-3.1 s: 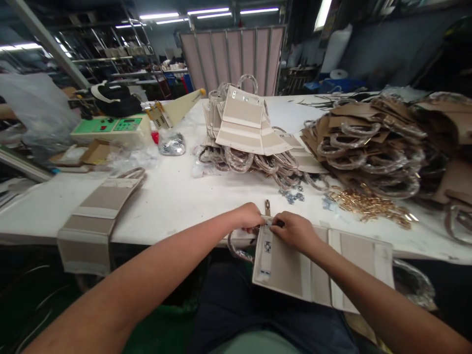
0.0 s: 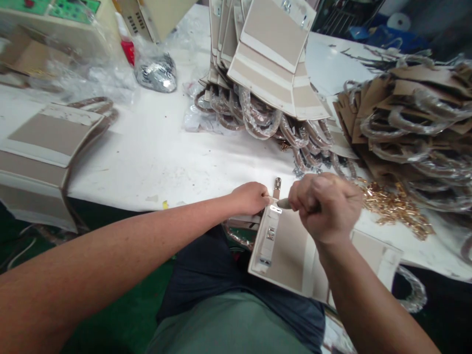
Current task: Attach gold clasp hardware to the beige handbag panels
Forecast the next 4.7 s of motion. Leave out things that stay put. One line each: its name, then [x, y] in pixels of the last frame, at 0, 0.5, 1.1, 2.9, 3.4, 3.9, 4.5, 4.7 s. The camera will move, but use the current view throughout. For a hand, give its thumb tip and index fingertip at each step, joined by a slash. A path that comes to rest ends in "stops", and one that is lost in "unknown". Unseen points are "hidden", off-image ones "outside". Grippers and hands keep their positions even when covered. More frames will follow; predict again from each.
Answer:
beige handbag panel with handles: [317, 260] [318, 262] [303, 238] [274, 45] stops
beige and brown handbag panel with handles: [37, 162] [37, 162] [37, 162] [20, 174] hidden [224, 265] [219, 268] [220, 272]
dark-handled metal hand tool: [291, 203] [289, 206] hidden hidden hidden hidden [313, 332] [310, 324]
left hand: [271, 200]/[265, 207] [269, 200]/[266, 206] [280, 215]/[276, 219] outside unknown
right hand: [304, 181]/[308, 210] [307, 183]/[309, 213] [313, 227]/[304, 212] unknown

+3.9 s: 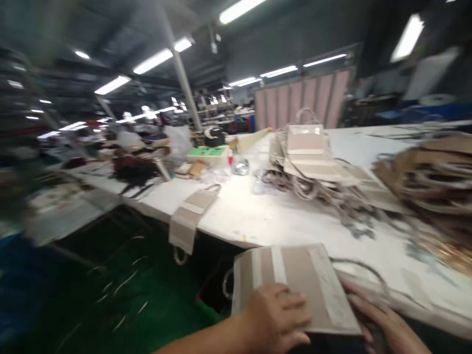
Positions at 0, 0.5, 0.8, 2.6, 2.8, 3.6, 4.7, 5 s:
beige and brown handbag panel with handles: [291, 287] [290, 290] [291, 292] hidden hidden [283, 277] [284, 272] [284, 273]
dark-handled metal hand tool: hidden outside outside hidden hidden hidden [388, 230] [389, 230]
left hand: [309, 351]/[323, 323] [318, 271]/[304, 271] [328, 271]/[334, 277] unknown
right hand: [342, 291]/[329, 282] [362, 317]/[344, 312] [366, 321]/[347, 315] unknown

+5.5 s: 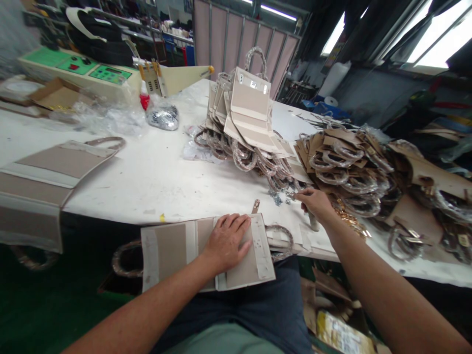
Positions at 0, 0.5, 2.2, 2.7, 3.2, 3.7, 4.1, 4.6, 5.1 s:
dark-handled metal hand tool: [313, 214] [315, 218] hidden hidden hidden [325, 220] [323, 219] [327, 217] [308, 244]
square silver backing washer: [292, 196] [293, 201] [256, 238] [257, 240] stops
right hand: [294, 196]/[296, 197] [295, 199]/[295, 200] [262, 241]/[261, 242] unknown

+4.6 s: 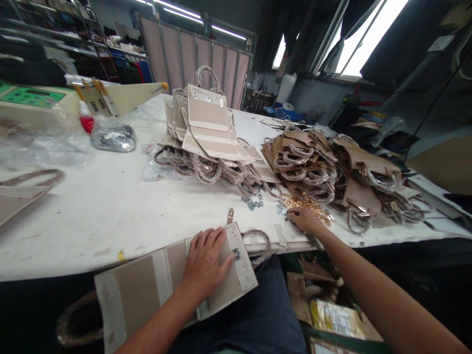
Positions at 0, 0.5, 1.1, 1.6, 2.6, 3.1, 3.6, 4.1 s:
beige and brown handbag panel with handles: [178, 283] [182, 284] [182, 286] [183, 285] [183, 282] [187, 279] [187, 278] [188, 284]
dark-handled metal hand tool: [296, 213] [281, 246] [255, 246] [258, 249] [261, 246] [246, 224] [239, 218] [236, 221]
narrow silver backing plate: hidden [256, 230] [229, 236] stops
left hand: [230, 253]/[227, 232] [232, 257]/[228, 234] [229, 248]/[227, 234] [226, 241]/[230, 235] [228, 238]/[231, 236] [228, 236]/[231, 234] [229, 235]/[232, 234] [225, 233]/[219, 234]
right hand: [290, 214]/[287, 216] [259, 226]/[258, 230] [234, 232]/[231, 234] [236, 234]/[238, 238] [237, 232]/[238, 235] [247, 203]/[251, 214] [243, 193]/[250, 209] [228, 207]/[240, 221]

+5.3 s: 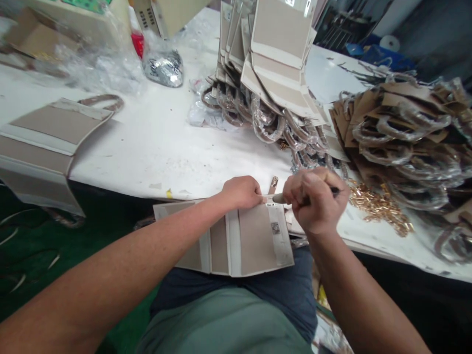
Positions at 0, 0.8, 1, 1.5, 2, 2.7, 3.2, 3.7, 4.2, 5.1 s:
beige and brown handbag panel with handles: [221, 238] [226, 235] [225, 234] [225, 233] [225, 230] [222, 233] [221, 233] [220, 233] [201, 278] [325, 352]
dark-handled metal hand tool: [294, 197] [296, 198] [297, 198] [315, 228] [306, 223] [298, 220] [290, 229] [313, 233] hidden hidden
left hand: [264, 201]/[258, 202] [278, 262]/[279, 227] [271, 277]/[281, 239] [266, 269]/[281, 234] [267, 271]/[279, 233] [266, 271]/[278, 235] [264, 271]/[278, 235] [265, 272]/[278, 236] [271, 274]/[284, 245] [288, 307]/[270, 217]

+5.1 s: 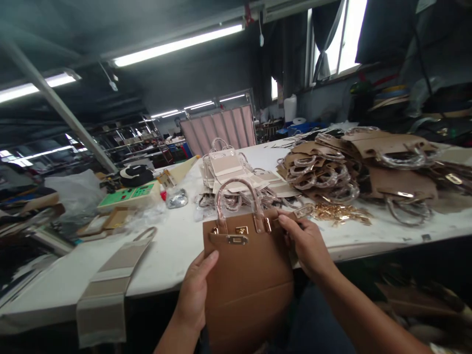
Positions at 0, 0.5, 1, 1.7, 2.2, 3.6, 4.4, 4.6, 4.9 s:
beige and brown handbag panel with handles: [249, 275] [249, 261] [254, 251] [259, 265] [258, 259] [260, 259] [254, 251] [249, 247] [258, 266]
dark-handled metal hand tool: hidden hidden hidden [293, 251] [256, 215] [245, 227] [266, 235] [276, 239] [300, 248]
left hand: [220, 252]/[223, 239] [226, 233]/[227, 227] [223, 232]/[231, 236] [242, 251]/[249, 245] [245, 250]/[250, 246] [249, 251]/[252, 249] [236, 245]/[237, 237] [253, 263]/[240, 236] [272, 291]/[242, 236]
right hand: [280, 217]/[275, 225] [275, 213]/[272, 211] [271, 211]/[271, 210] [272, 230]/[279, 237] [250, 196]/[256, 201] [234, 211]/[243, 216] [245, 269]/[245, 248] [245, 265]/[243, 240] [265, 249]/[261, 236]

